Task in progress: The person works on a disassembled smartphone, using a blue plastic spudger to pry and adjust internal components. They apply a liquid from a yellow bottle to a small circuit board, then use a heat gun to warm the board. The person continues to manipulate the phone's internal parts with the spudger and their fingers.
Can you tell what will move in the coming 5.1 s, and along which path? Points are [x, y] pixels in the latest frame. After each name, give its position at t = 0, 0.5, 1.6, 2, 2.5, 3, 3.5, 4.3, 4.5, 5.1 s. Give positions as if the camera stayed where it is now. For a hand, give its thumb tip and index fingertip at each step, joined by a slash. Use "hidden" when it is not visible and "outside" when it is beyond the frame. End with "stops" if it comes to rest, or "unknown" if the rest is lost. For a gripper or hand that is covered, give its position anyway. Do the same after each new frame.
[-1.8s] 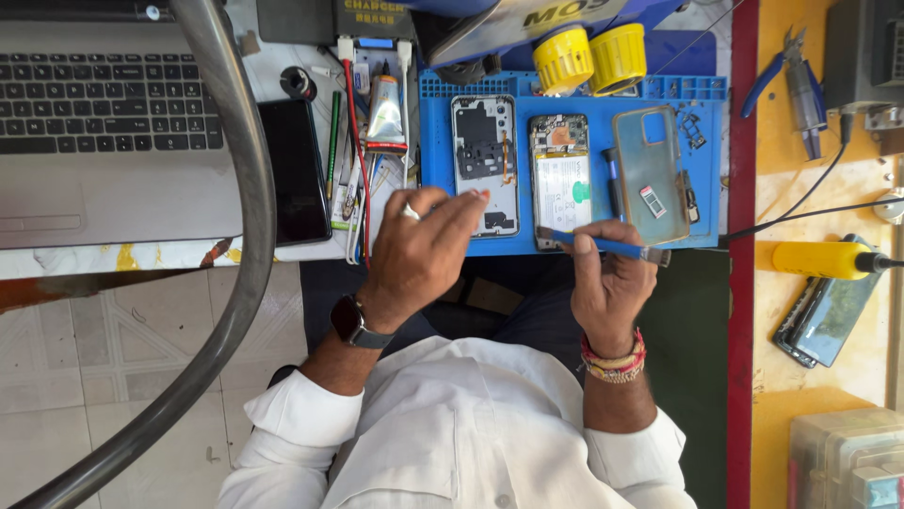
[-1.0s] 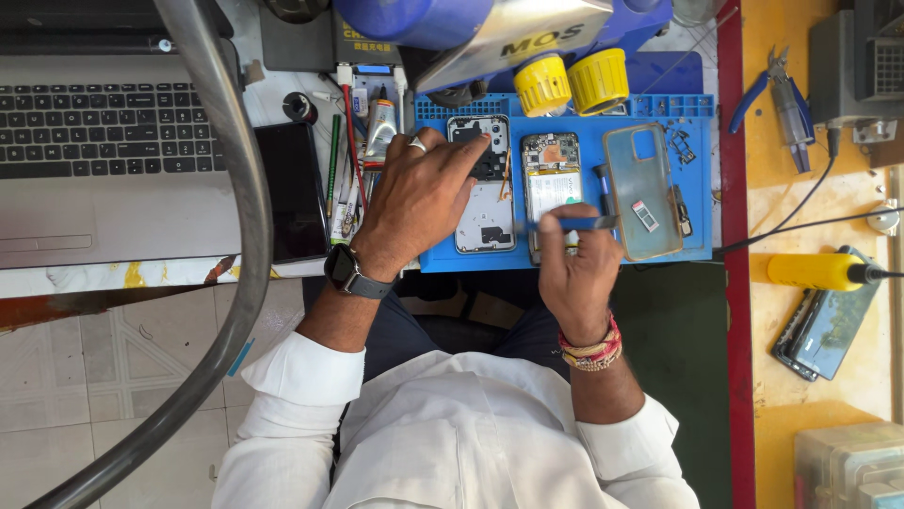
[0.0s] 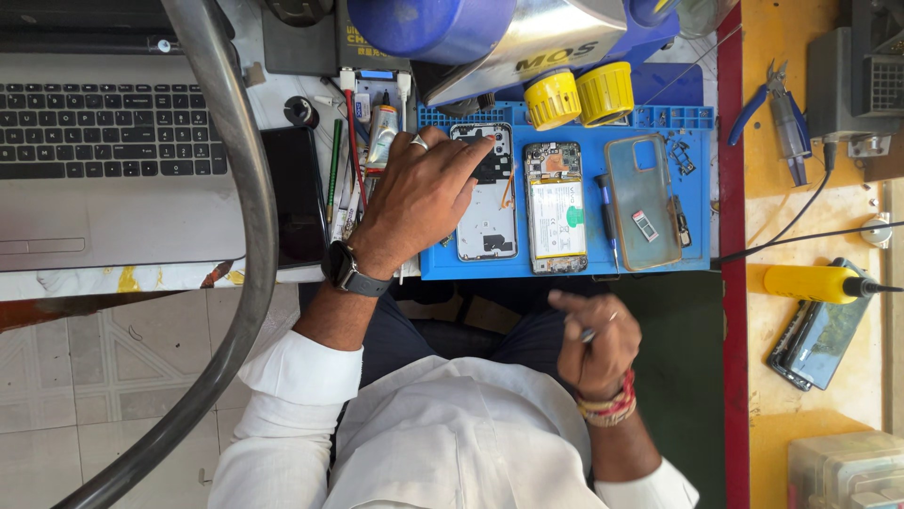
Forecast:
blue spudger with metal tips: [588, 335] [544, 336] [613, 313] [670, 326] [645, 315] [636, 311] [636, 275] [631, 267] [634, 271] [619, 280]
left hand: [472, 181]/[486, 140] [471, 169]/[481, 152] [499, 305]/[502, 290] [564, 288]/[570, 276] [589, 259]/[587, 253] [579, 245]/[578, 240] [581, 276]/[583, 251] [579, 252]/[576, 245] stops
right hand: [574, 307]/[578, 318] [547, 347]/[556, 351] [592, 286]/[606, 275] [662, 307]/[646, 298] [624, 290]/[638, 288] [619, 287]/[630, 285] [614, 255]/[625, 273] [605, 252]/[616, 264] [603, 253]/[612, 266] [594, 259]/[604, 269]

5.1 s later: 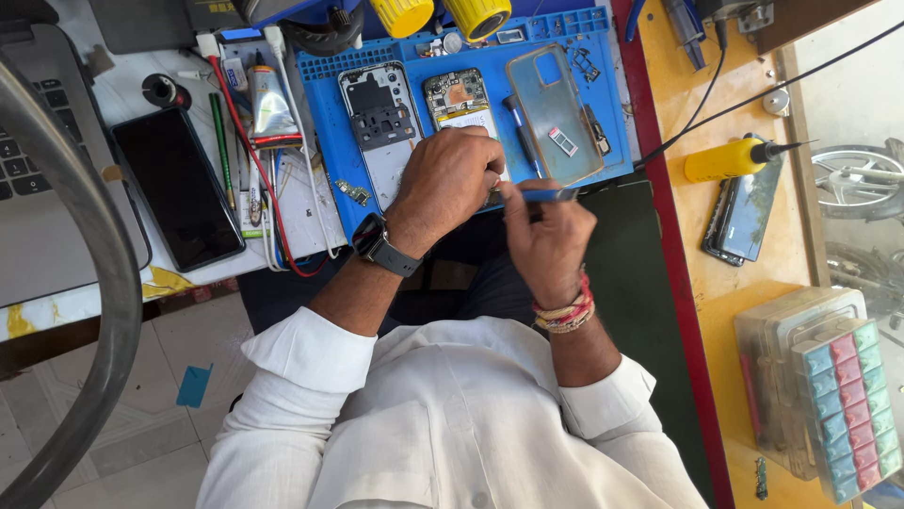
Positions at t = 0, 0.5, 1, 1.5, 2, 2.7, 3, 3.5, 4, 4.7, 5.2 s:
blue spudger with metal tips: [538, 195] [539, 193] [560, 214] [525, 213] [519, 231] [534, 276] [536, 257] [493, 177] [533, 237] [570, 237] [572, 253]
opened smartphone with exposed battery: [462, 123] [462, 123] [462, 123] [462, 123] [462, 123] [462, 123] [462, 123] [462, 123] [496, 168] [484, 228] [485, 235]
left hand: [499, 180]/[495, 173] [501, 179]/[495, 171] [497, 176]/[490, 175] [500, 177]/[495, 173] [502, 176]/[495, 172] [454, 173]/[458, 154] [424, 258]/[417, 247] [436, 263]/[442, 247] [494, 210]/[492, 181] [486, 270]/[481, 242] [485, 278]/[482, 244]
right hand: [510, 180]/[522, 188] [510, 181]/[524, 190] [532, 201]/[540, 197] [507, 205]/[514, 201] [502, 213]/[512, 218] [523, 276]/[529, 273] [507, 232]/[535, 233] [467, 183]/[538, 110] [490, 228]/[585, 163] [511, 217]/[529, 204] [530, 225]/[531, 209]

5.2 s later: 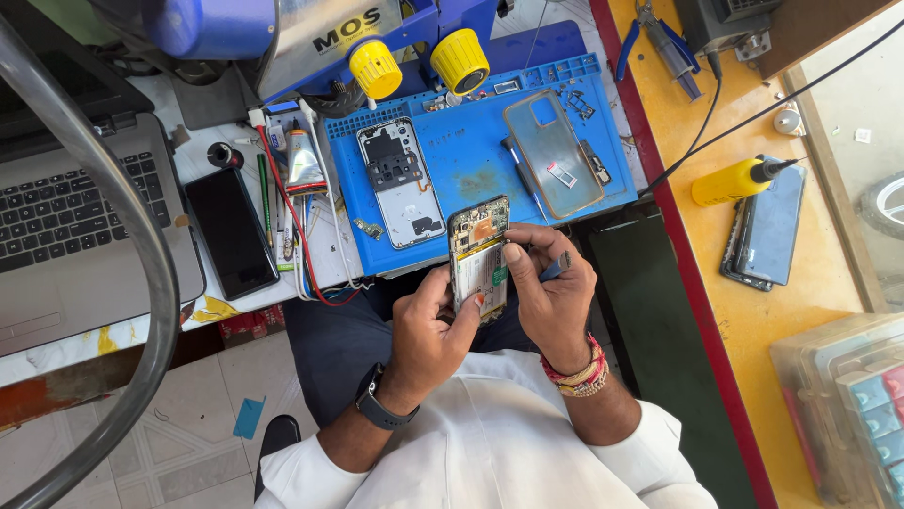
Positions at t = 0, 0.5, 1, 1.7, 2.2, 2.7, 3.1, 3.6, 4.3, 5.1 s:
blue spudger with metal tips: [552, 270] [552, 260] [551, 257] [553, 314] [557, 319] [561, 320] [567, 293] [562, 270] stops
opened smartphone with exposed battery: [479, 260] [475, 266] [475, 267] [478, 283] [482, 282] [484, 276] [475, 286] [468, 297] stops
left hand: [474, 297]/[469, 267] [470, 299]/[468, 266] [471, 300]/[469, 267] [465, 311]/[470, 281] [468, 309]/[472, 280] [469, 304]/[469, 279] [462, 313]/[468, 282] [458, 316]/[465, 285] [469, 315]/[472, 287] [466, 313]/[472, 288]
right hand: [510, 246]/[511, 232] [511, 242]/[505, 235] [510, 244]/[502, 239] [504, 273]/[510, 262] [506, 273]/[516, 266] [506, 275]/[519, 272] [511, 272]/[531, 253] [510, 264]/[507, 251] [508, 262]/[506, 251] [517, 265]/[510, 250]

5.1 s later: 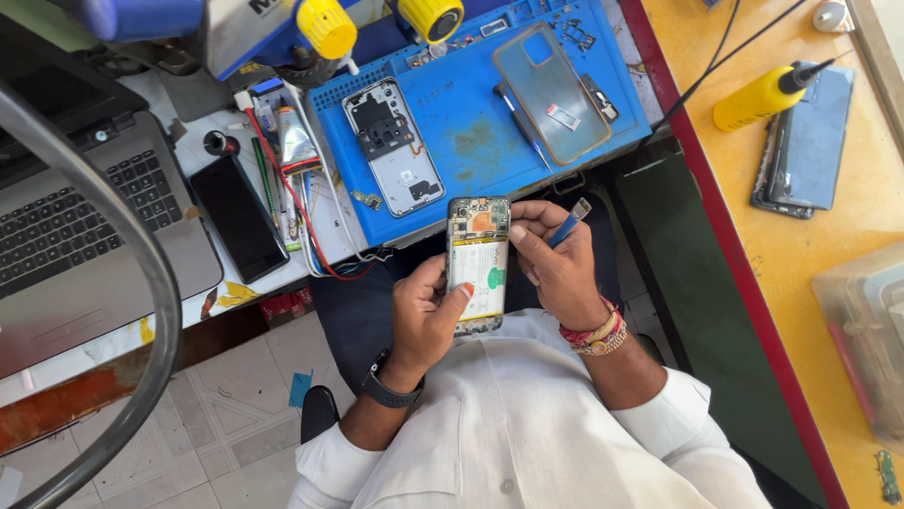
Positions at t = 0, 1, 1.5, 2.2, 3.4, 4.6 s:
blue spudger with metal tips: [565, 228] [575, 240] [567, 245] [551, 238] [537, 233] [476, 329]
opened smartphone with exposed battery: [477, 264] [488, 261] [481, 262] [482, 259] [484, 274] [452, 279]
left hand: [466, 283]/[471, 256] [472, 289]/[475, 266] [462, 284]/[467, 258] [468, 282]/[470, 254] [471, 293]/[465, 250] [424, 304]/[443, 220]
right hand: [516, 228]/[509, 213] [515, 244]/[517, 228] [515, 245]/[514, 224] [490, 248]/[506, 208] [480, 249]/[495, 216] [461, 292]/[448, 276]

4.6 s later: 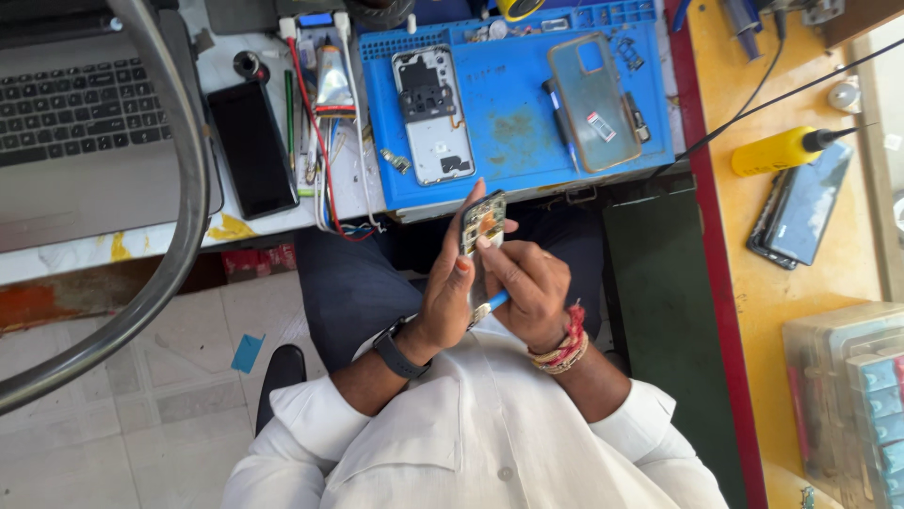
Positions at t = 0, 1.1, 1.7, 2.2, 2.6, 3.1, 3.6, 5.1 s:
blue spudger with metal tips: [496, 301] [574, 256] [559, 252] [518, 333] [522, 324] [518, 302] [512, 308] [596, 218]
opened smartphone with exposed battery: [482, 247] [488, 270] [484, 271] [481, 278] [484, 277] [477, 264] [482, 260] [504, 163]
left hand: [458, 263]/[478, 190] [497, 268]/[499, 246] [494, 271]/[495, 243] [485, 264]/[496, 245] [488, 267]/[496, 246] [477, 255]/[488, 221] [482, 258]/[495, 222] [481, 217]/[487, 191]
right hand: [484, 264]/[482, 242] [514, 254]/[523, 238] [504, 249]/[514, 242] [504, 281]/[501, 261] [504, 274]/[504, 258] [499, 258]/[494, 241] [501, 254]/[496, 239] [544, 221]/[533, 206]

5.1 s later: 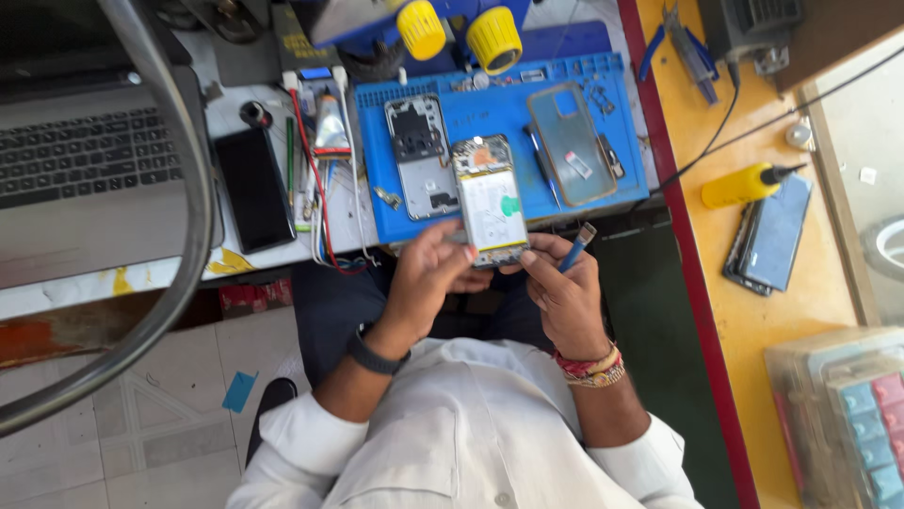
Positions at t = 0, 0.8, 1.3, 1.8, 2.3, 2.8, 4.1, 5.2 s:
blue spudger with metal tips: [575, 250] [583, 217] [654, 167] [636, 128] [616, 138] stops
opened smartphone with exposed battery: [489, 201] [487, 162] stops
small green circuit board: [387, 197] [387, 197] [401, 198] [399, 196] [427, 219] [461, 243] [474, 259] [486, 206]
left hand: [469, 251]/[474, 226] [384, 204]/[388, 173] [382, 202]/[385, 180] [387, 204]/[385, 179] [424, 233]/[413, 201] [446, 256]/[442, 221] [466, 270]/[466, 239] [455, 277]/[448, 260]
right hand: [527, 253]/[517, 240] [538, 207]/[545, 216] [648, 187]/[661, 171] [638, 142]/[649, 139] [632, 150]/[637, 152] [474, 253]/[483, 225] [479, 263]/[484, 255] [509, 217]/[505, 209]

